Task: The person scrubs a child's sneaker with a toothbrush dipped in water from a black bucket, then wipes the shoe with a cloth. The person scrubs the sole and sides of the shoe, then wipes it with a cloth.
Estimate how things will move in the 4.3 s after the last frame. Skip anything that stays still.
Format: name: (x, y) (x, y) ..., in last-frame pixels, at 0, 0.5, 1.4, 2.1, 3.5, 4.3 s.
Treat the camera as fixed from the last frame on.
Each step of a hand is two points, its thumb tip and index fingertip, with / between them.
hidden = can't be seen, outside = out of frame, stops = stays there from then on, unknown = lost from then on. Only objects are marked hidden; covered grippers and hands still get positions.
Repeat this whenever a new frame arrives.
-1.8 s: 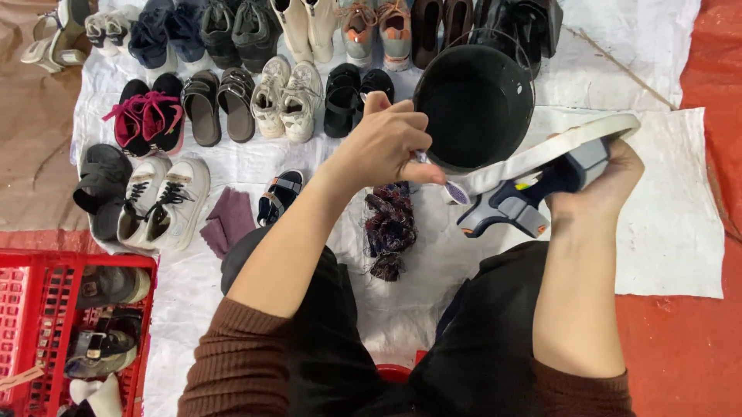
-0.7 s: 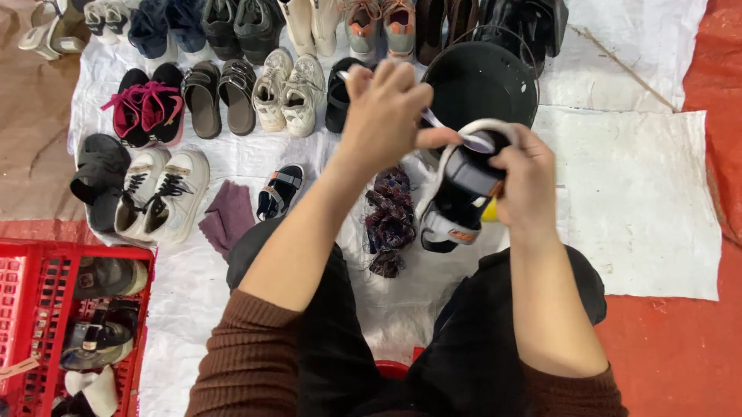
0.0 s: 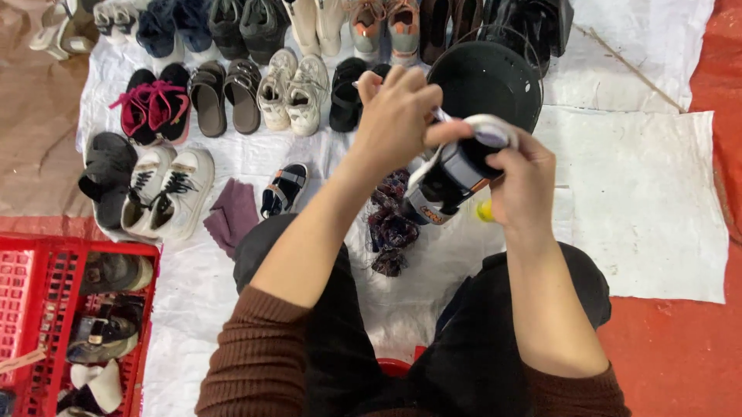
navy and orange child's sandal: (458, 171) (471, 160) (485, 144) (471, 148) (501, 158) (506, 103)
white and purple toothbrush: (443, 117) (443, 114) (421, 98) (422, 101) (412, 89) (443, 70)
left hand: (466, 134)/(425, 125) (460, 123)/(416, 121) (441, 99)/(401, 117) (453, 115)/(408, 99) (429, 91)/(387, 102) (430, 78)/(452, 117)
right hand: (490, 162)/(489, 127) (509, 154)/(508, 130) (527, 146)/(534, 114) (509, 143)/(512, 114) (552, 140)/(549, 135) (550, 118)/(518, 96)

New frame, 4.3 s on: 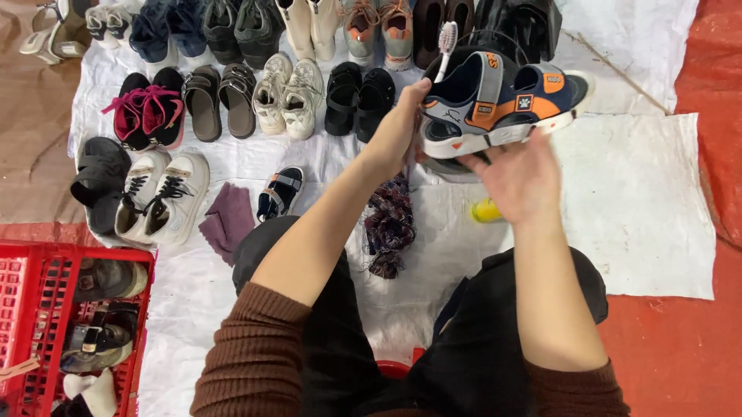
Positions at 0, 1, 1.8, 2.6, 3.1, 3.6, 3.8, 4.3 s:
navy and orange child's sandal: (501, 107) (577, 111) (586, 107) (641, 109) (667, 130) (687, 126) (671, 127) (658, 111)
white and purple toothbrush: (438, 74) (464, 122) (475, 103) (424, 115) (430, 143) (415, 152) (416, 156) (421, 162)
left hand: (426, 82)/(448, 120) (462, 135)/(437, 132) (466, 122)/(453, 124) (418, 128)/(403, 131) (422, 145)/(424, 149) (395, 163)/(403, 157) (394, 171)/(401, 168) (408, 179)/(409, 170)
right hand: (543, 121)/(512, 100) (571, 114)/(567, 109) (601, 127)/(586, 109) (644, 139)/(641, 85) (634, 152)/(653, 144) outside/(711, 109) outside/(705, 103) (735, 148)/(672, 132)

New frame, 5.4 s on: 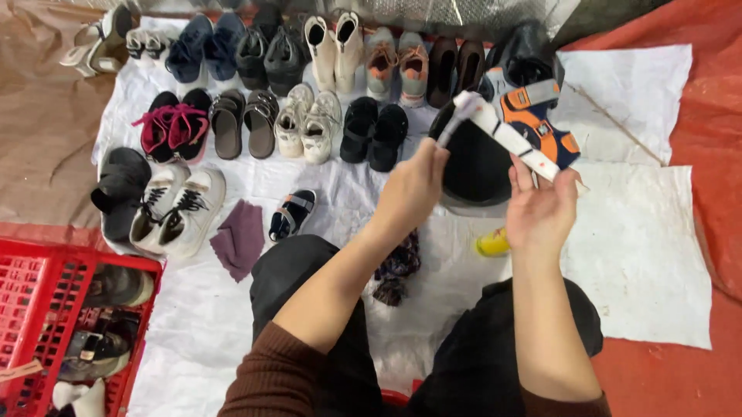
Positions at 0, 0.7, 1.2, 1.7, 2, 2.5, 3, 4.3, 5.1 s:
navy and orange child's sandal: (522, 122) (524, 121) (527, 122) (522, 127) (532, 126) (537, 135) (485, 144) (532, 139) (523, 142)
white and purple toothbrush: (445, 134) (467, 142) (485, 151) (501, 181) (465, 135) (439, 122) (417, 129) (480, 191) (477, 175)
left hand: (446, 153)/(436, 165) (463, 164)/(456, 166) (477, 179)/(472, 179) (486, 196)/(481, 193) (468, 156)/(459, 166) (435, 135)/(439, 165) (422, 125)/(446, 136) (473, 204)/(462, 198) (468, 187)/(462, 185)
right hand: (576, 171)/(565, 179) (586, 171)/(556, 163) (581, 171)/(560, 157) (580, 171)/(549, 162) (592, 171)/(562, 166) (611, 186)/(572, 166) (561, 178)/(528, 144) (527, 184)/(517, 170) (533, 184)/(526, 177)

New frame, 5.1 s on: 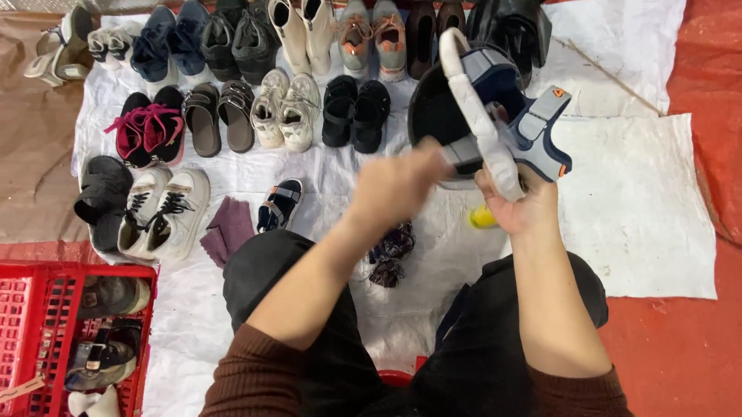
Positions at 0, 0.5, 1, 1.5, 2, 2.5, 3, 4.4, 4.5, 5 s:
navy and orange child's sandal: (501, 114) (497, 119) (502, 117) (502, 120) (498, 121) (501, 123) (481, 158) (552, 130) (545, 133) (542, 149)
white and purple toothbrush: (452, 155) (412, 122) (481, 204) (409, 113) (458, 182) (411, 96) (368, 88) (451, 147) (461, 165) (460, 197)
left hand: (444, 169)/(438, 168) (417, 142)/(405, 137) (471, 203)/(464, 196) (406, 131)/(398, 131) (451, 193)/(446, 180) (410, 125)/(400, 124) (356, 94)/(401, 91) (441, 161)/(433, 158) (455, 176)/(450, 164) (459, 203)/(448, 194)
right hand: (515, 157)/(507, 150) (522, 152)/(514, 162) (513, 149)/(511, 150) (514, 166)/(519, 166) (510, 151)/(514, 156) (529, 141)/(514, 147) (544, 143)/(472, 128) (553, 131)/(542, 127) (549, 133)/(536, 132) (556, 189)/(512, 156)

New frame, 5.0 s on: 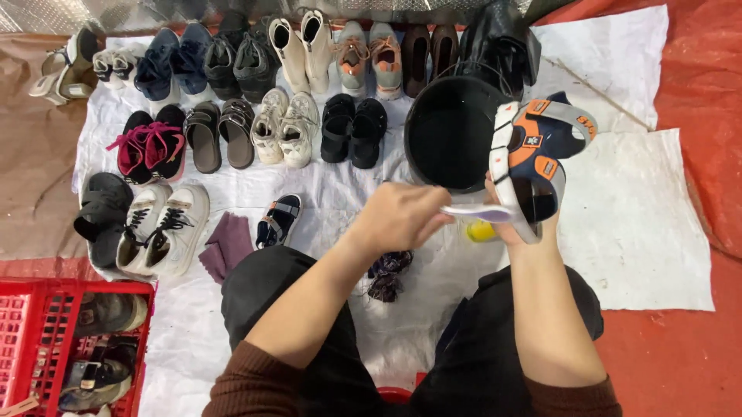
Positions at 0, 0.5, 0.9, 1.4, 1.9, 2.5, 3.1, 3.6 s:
navy and orange child's sandal: (533, 162) (527, 189) (523, 200) (515, 199) (517, 165) (522, 149) (552, 152) (575, 199)
white and purple toothbrush: (454, 211) (425, 147) (415, 137) (430, 153) (475, 236) (471, 216) (363, 224) (320, 227)
left hand: (453, 216)/(442, 208) (425, 161)/(414, 162) (414, 155)/(406, 154) (428, 168)/(417, 168) (469, 236)/(461, 220) (461, 222)/(444, 218) (344, 200)/(347, 197) (340, 227)/(340, 221)
right hand: (548, 201)/(504, 169) (529, 195)/(499, 168) (522, 215)/(503, 190) (513, 188)/(502, 166) (513, 171)/(510, 149) (523, 152)/(537, 144) (531, 166)/(565, 149) (592, 196)/(594, 167)

